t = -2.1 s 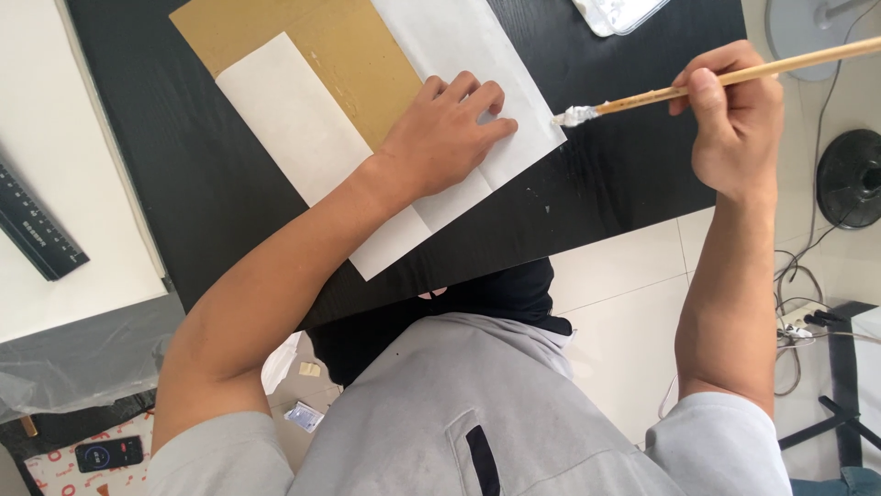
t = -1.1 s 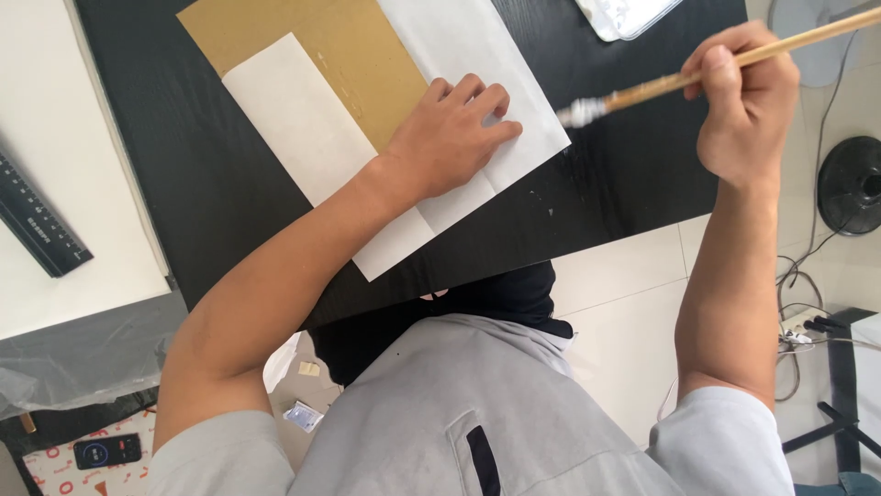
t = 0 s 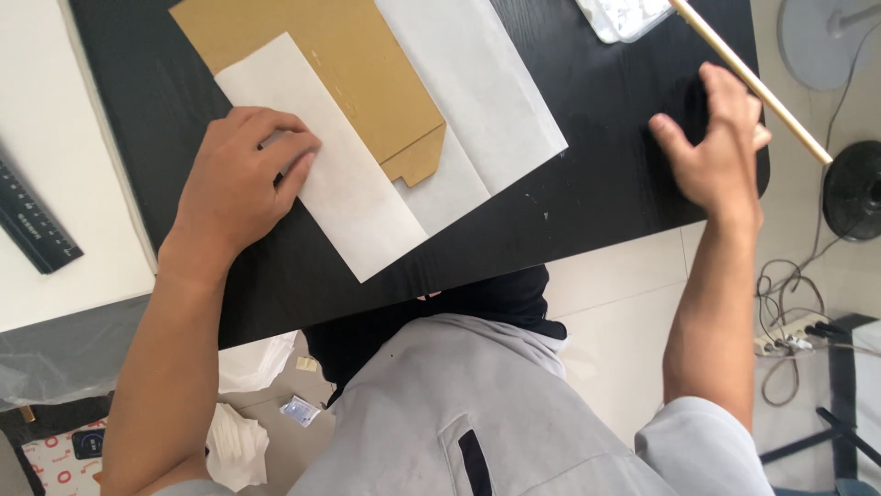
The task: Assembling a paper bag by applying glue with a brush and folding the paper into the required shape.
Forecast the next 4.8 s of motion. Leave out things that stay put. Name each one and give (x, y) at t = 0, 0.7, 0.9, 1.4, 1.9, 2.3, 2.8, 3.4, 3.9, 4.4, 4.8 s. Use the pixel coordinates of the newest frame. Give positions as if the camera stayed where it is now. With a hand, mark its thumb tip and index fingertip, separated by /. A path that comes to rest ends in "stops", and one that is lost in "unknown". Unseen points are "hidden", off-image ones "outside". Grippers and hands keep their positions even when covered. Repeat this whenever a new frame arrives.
white paper sheet: (395, 135) (392, 132) (393, 129) (402, 116) (403, 111) (402, 111) (385, 114) stops
left hand: (303, 153)/(313, 152) (311, 154)/(323, 147) (311, 157)/(322, 149) (327, 168)/(340, 157) (336, 171)/(348, 157) (367, 188)/(367, 151) (388, 208)/(385, 144) stops
right hand: (655, 124)/(700, 70) (555, 218)/(514, 179) (567, 196)/(555, 147) outside outside outside/(472, 5) (407, 90)/(419, 105) (400, 99)/(414, 107) (405, 123)/(415, 129) (344, 110)/(344, 88) (302, 119)/(292, 69)

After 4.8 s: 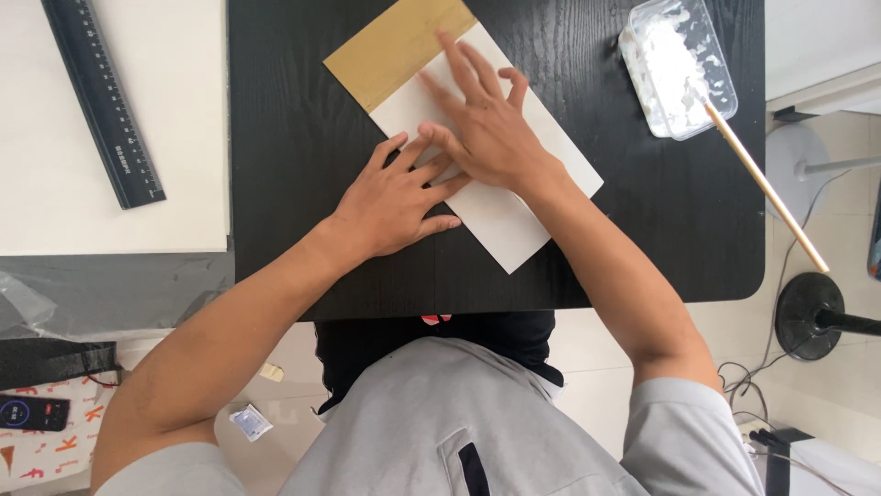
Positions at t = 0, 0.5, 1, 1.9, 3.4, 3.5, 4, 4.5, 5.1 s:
white paper sheet: (487, 146) (491, 147) (493, 148) (485, 145) (462, 124) (463, 123) (464, 129) stops
brown cardboard template: (431, 81) (431, 81) (431, 81) (443, 68) (430, 53) (430, 51) (428, 60) stops
left hand: (459, 223)/(472, 173) (429, 154)/(435, 149) (448, 157)/(456, 111) (428, 128)/(425, 62) (444, 138)/(444, 117) (448, 145)/(447, 131) (453, 162)/(450, 148) (451, 134)/(436, 99) (440, 121)/(440, 89)
right hand: (421, 130)/(413, 88) (439, 182)/(469, 116) (454, 240)/(500, 175) (543, 151)/(538, 132) (488, 130)/(478, 102) (489, 130)/(478, 103) (492, 135)/(481, 108) stops

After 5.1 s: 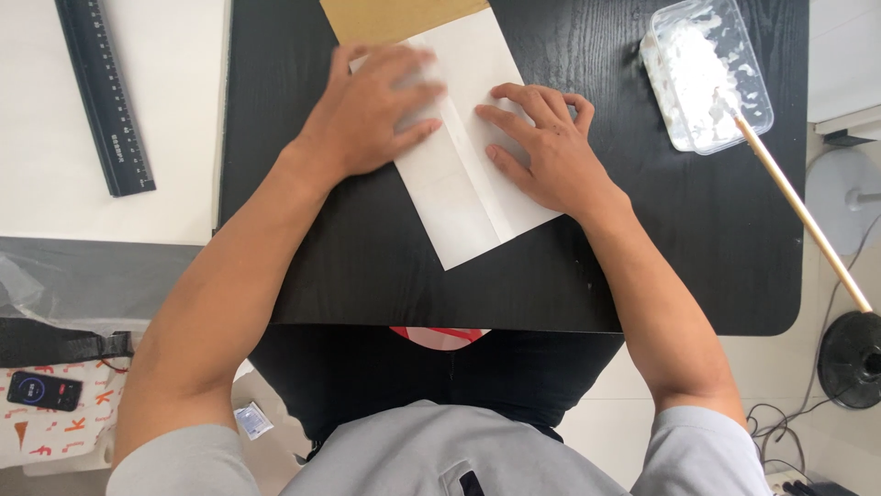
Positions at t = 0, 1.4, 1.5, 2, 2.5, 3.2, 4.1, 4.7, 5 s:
white paper sheet: (461, 139) (442, 113) (440, 111) (449, 139) (453, 176) (451, 176) (449, 174) (459, 158) (458, 148)
brown cardboard template: (427, 61) (310, 32) (301, 30) (419, 42) (443, 80) (440, 80) (441, 85) (440, 62) (439, 51)
left hand: (437, 123)/(439, 91) (411, 85)/(371, 25) (411, 84)/(372, 19) (426, 124)/(406, 44) (438, 128)/(441, 67) (446, 154)/(446, 63) (429, 125)/(424, 37) (434, 104)/(424, 48) (431, 99)/(423, 48)
right hand: (492, 145)/(478, 115) (483, 190)/(464, 158) (485, 202)/(469, 171) (502, 194)/(499, 190) (496, 180)/(483, 159) (492, 181)/(479, 161) (455, 106)/(425, 71) (451, 226)/(445, 117) (456, 258)/(439, 137)

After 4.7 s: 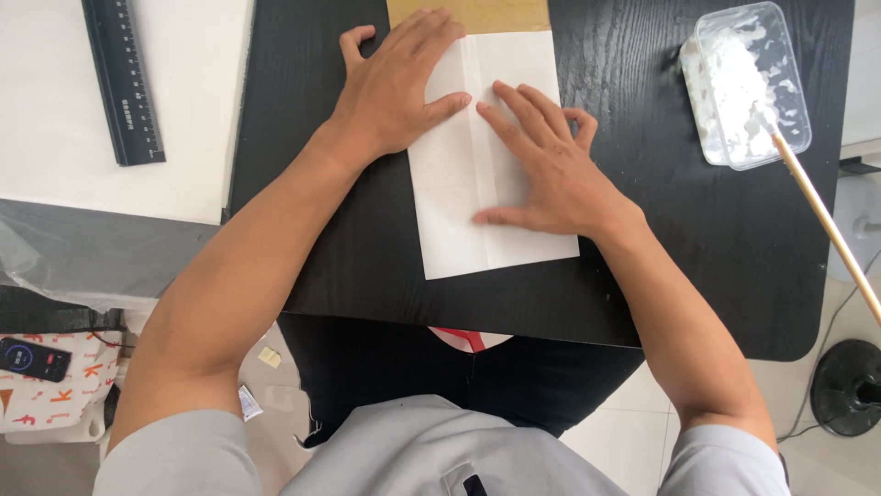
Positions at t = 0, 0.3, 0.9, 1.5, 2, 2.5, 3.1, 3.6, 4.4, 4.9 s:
white paper sheet: (486, 152) (486, 141) (486, 142) (486, 145) (498, 189) (497, 197) (476, 132) (459, 89) (464, 79) (469, 74)
brown cardboard template: (475, 48) (477, 36) (477, 30) (476, 34) (491, 82) (497, 92) (446, 19) hidden hidden outside
left hand: (465, 92)/(460, 31) (462, 86)/(458, 32) (464, 88)/(467, 24) (461, 98)/(457, 37) (459, 131)/(472, 61) (471, 145)/(482, 71) (441, 81)/(434, 20) (390, 33)/outside (383, 29)/outside (391, 35)/outside
right hand: (472, 222)/(477, 106) (474, 256)/(469, 128) (478, 232)/(475, 122) (476, 209)/(475, 135) (482, 166)/(481, 122) (491, 162)/(500, 94) (478, 250)/(474, 118) (558, 159)/(559, 114) (554, 176)/(564, 130) (512, 176)/(550, 133)

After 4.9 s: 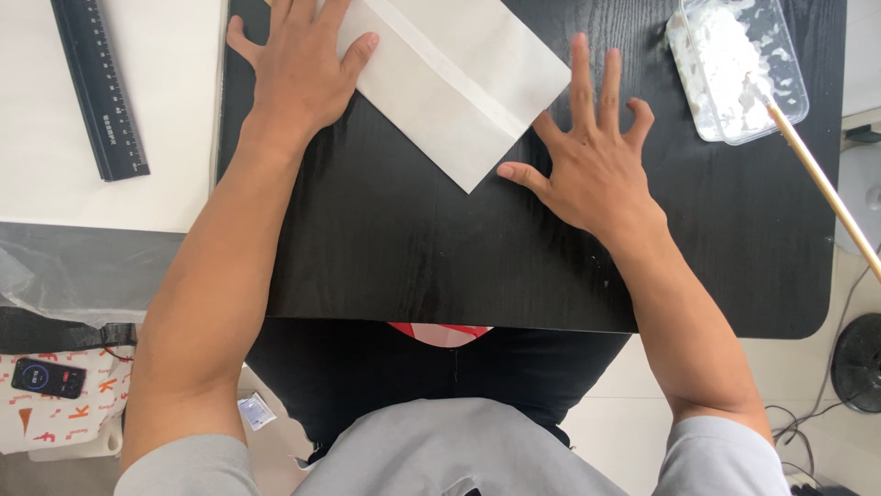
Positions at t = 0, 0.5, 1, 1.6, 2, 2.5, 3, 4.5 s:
white paper sheet: (446, 69) (445, 78) (440, 87) (447, 103) (449, 97) (438, 91) (435, 82) (451, 110)
brown cardboard template: (273, 3) (276, 2) (393, 43) (407, 50) (405, 50) (390, 36) (395, 34) (442, 47)
left hand: (365, 36)/outside (372, 43)/outside (393, 70)/(393, 12) (412, 98)/(410, 26) (433, 135)/(435, 69) (402, 88)/(415, 57) (430, 136)/(432, 79) (409, 150)/(416, 155)
right hand: (497, 169)/(534, 123) (485, 177)/(532, 158) (480, 185)/(493, 90) (471, 189)/(499, 116) (472, 184)/(498, 106) (520, 125)/(515, 130) (502, 140)/(484, 125) (529, 140)/(512, 117)

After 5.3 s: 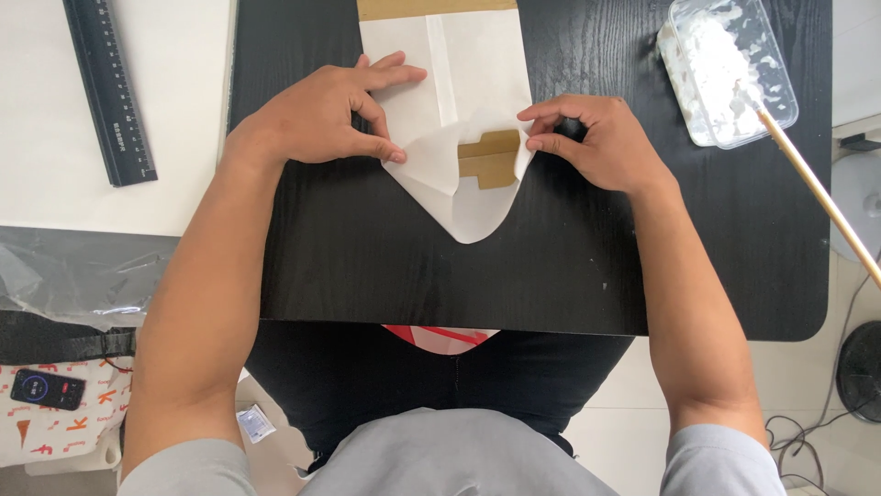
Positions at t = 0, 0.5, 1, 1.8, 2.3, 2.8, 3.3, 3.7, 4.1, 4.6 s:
brown cardboard template: (442, 61) (440, 53) (439, 46) (445, 41) stops
left hand: (404, 158)/(392, 162) (408, 145)/(393, 148) (415, 132)/(401, 149) (455, 88)/(459, 83) (454, 64)/(462, 58) (398, 128)/(396, 113) (396, 122)/(397, 126) (400, 119)/(397, 123) (401, 116)/(398, 120) (402, 113)/(410, 115)
right hand: (529, 141)/(520, 121) (528, 126)/(531, 120) (517, 123)/(518, 118) (512, 129)/(501, 118) (509, 131)/(503, 110) (516, 120)/(518, 118) (519, 115)/(515, 116) (505, 130)/(507, 112) (515, 122)/(518, 117) (509, 109)/(509, 92)

